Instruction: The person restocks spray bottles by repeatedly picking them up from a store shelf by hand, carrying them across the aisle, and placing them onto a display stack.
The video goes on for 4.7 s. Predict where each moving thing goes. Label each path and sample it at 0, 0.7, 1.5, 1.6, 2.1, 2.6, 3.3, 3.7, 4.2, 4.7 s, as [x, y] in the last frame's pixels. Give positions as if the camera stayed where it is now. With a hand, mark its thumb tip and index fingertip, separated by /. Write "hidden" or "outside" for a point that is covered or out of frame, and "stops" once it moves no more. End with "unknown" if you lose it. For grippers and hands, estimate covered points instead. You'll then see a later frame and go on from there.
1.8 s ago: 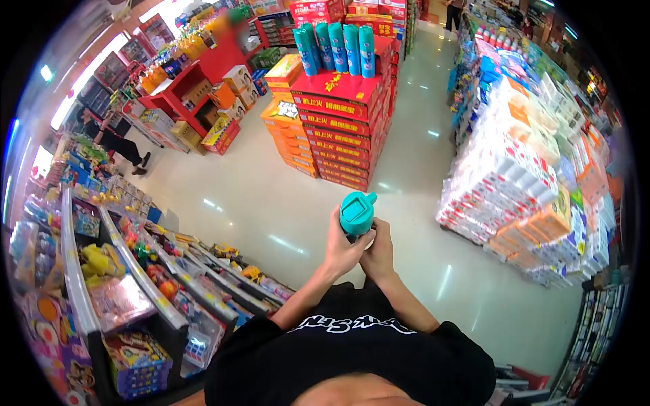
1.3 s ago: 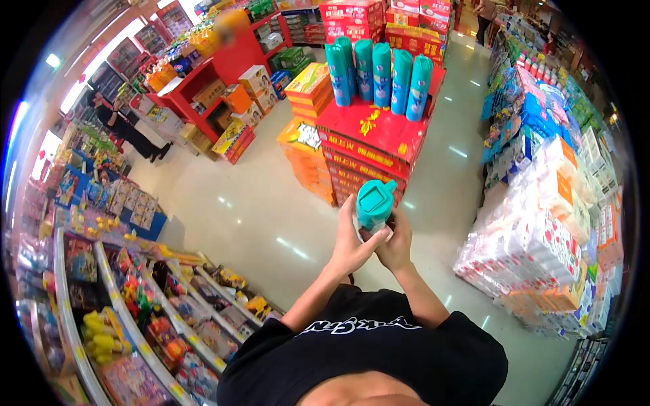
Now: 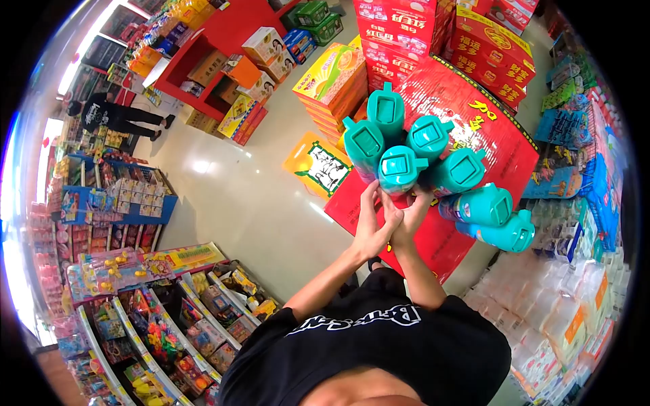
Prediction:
left hand: [399, 214]/[374, 181] [332, 289]/[312, 268] outside outside outside outside outside outside outside outside
right hand: [381, 191]/[411, 181] [335, 262]/[351, 243] outside outside outside outside outside outside outside outside

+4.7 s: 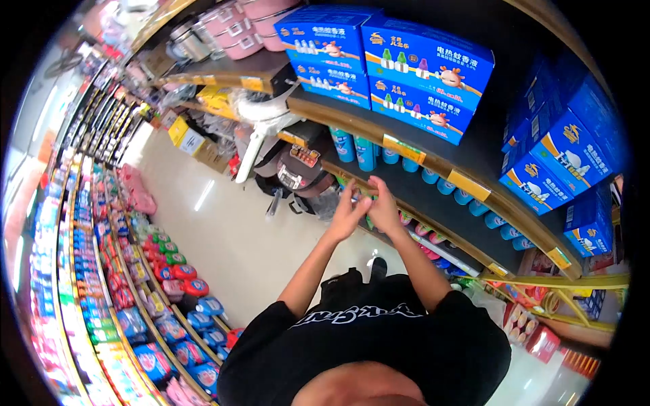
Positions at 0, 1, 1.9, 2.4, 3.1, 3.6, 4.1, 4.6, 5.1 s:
teal spray can: [366, 154] [404, 205] outside outside hidden hidden hidden hidden hidden
left hand: [368, 201]/[350, 181] [390, 235]/[392, 197] outside outside unknown
right hand: [362, 198]/[372, 175] [390, 204]/[418, 207] outside outside unknown

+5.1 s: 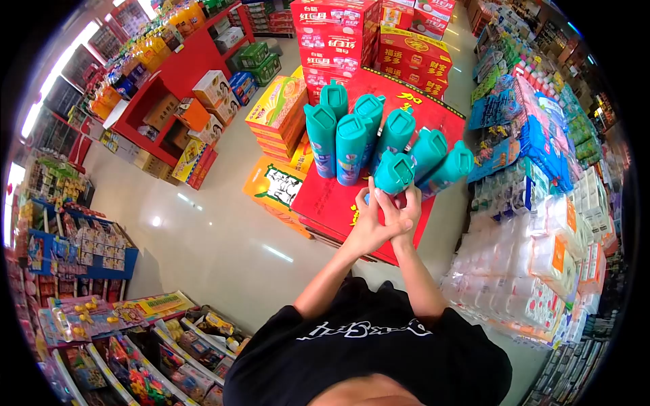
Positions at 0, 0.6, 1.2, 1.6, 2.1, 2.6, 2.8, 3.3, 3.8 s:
teal spray can: [391, 177] [384, 157] [380, 165] [380, 165] [380, 165] hidden hidden hidden hidden
left hand: [412, 228]/[377, 182] [403, 205]/[366, 164] [442, 269]/[409, 239] [414, 365]/[379, 349] outside outside outside outside outside
right hand: [377, 193]/[402, 172] [372, 172]/[395, 157] [402, 249]/[405, 226] [372, 369]/[362, 347] outside outside outside outside outside

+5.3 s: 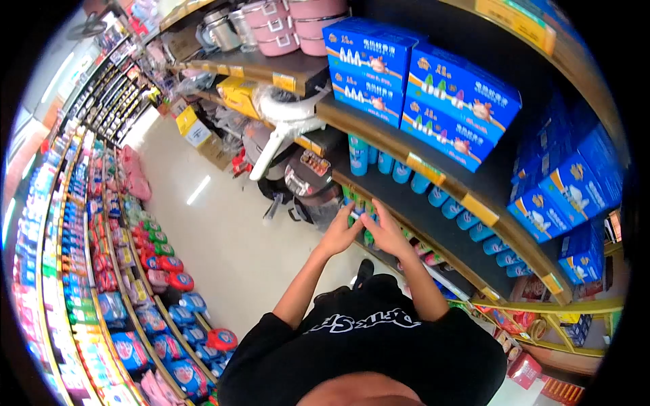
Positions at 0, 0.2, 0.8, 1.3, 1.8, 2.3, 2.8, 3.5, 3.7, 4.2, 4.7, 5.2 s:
teal spray can: [359, 155] [358, 158] [359, 163] [401, 235] [440, 380] outside outside hidden hidden hidden hidden hidden
left hand: [361, 220]/[351, 201] [361, 175]/[344, 159] [359, 167]/[357, 147] [391, 251]/[398, 210] [414, 388]/[446, 377] outside outside unknown
right hand: [363, 217]/[373, 200] [358, 165]/[370, 156] [351, 158]/[366, 152] [383, 233]/[410, 234] [425, 386]/[444, 396] outside outside unknown

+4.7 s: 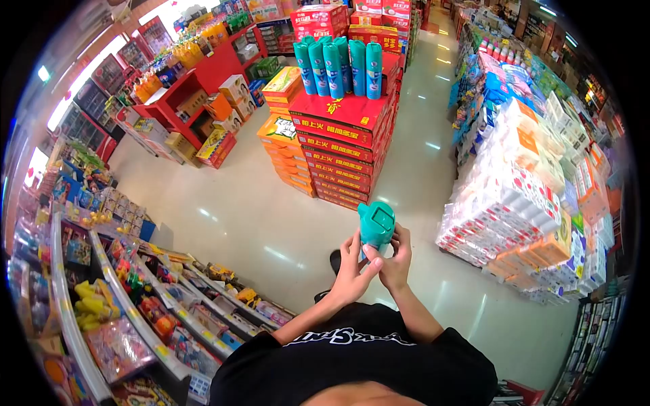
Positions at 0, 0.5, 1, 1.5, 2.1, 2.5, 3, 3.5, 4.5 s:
teal spray can: [376, 227] [368, 106] [356, 74] [349, 68] [351, 72] [351, 72] hidden hidden hidden
left hand: [380, 262]/[357, 229] [368, 119]/[350, 107] [362, 78]/[347, 75] [358, 76]/[340, 72] [357, 117]/[329, 119] [345, 250]/[312, 261] outside outside outside
right hand: [367, 247]/[387, 223] [357, 113]/[372, 107] [351, 78]/[363, 71] [349, 74]/[359, 66] [340, 101]/[345, 88] [313, 269]/[297, 257] outside outside outside

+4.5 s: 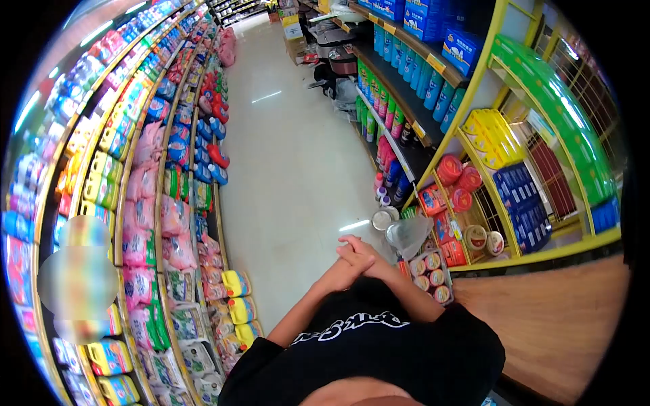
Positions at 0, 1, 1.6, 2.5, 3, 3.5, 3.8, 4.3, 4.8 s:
teal spray can: hidden [371, 35] [371, 35] [362, 35] [356, 36] [341, 82] [326, 136] [336, 293] outside
left hand: [373, 258]/[360, 250] [339, 68]/[339, 70] [356, 29]/[358, 35] [374, 37]/[380, 40] [346, 31]/[356, 31] [315, 74]/[343, 77] [298, 117]/[330, 128] [309, 249]/[359, 282] outside
right hand: [339, 251]/[340, 242] [325, 70]/[343, 68] [349, 29]/[366, 36] [368, 28]/[374, 30] [343, 33]/[362, 35] [334, 69]/[347, 80] [327, 120]/[327, 141] [345, 269]/[331, 296] outside

